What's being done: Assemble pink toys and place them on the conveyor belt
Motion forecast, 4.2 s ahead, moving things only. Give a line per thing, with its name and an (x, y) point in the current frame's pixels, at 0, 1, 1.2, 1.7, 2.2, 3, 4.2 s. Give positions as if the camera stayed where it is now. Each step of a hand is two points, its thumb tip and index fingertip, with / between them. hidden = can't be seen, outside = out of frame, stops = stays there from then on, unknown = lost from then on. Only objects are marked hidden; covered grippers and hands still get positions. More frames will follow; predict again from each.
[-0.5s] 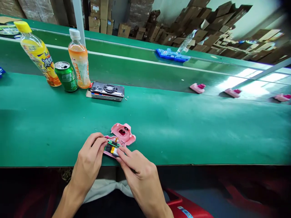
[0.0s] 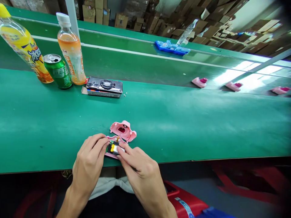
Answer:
pink toy camera body with circuit board and battery: (115, 148) (118, 148) (118, 147) (119, 150) (110, 154) (117, 143) (129, 136)
pink toy camera front cover: (123, 130) (123, 130) (123, 130) (121, 130) (120, 135) (120, 134) (128, 123)
left hand: (105, 143)/(109, 140) (109, 157)/(116, 142) (110, 156)/(118, 143) (110, 159)/(116, 149) (106, 157)/(105, 138) (100, 132)/(112, 118) (118, 125)/(120, 115)
right hand: (122, 153)/(113, 147) (123, 160)/(110, 150) (123, 159)/(113, 151) (113, 122)/(129, 126) (113, 130)/(123, 133) (126, 133)/(110, 134) (121, 139)/(127, 128)

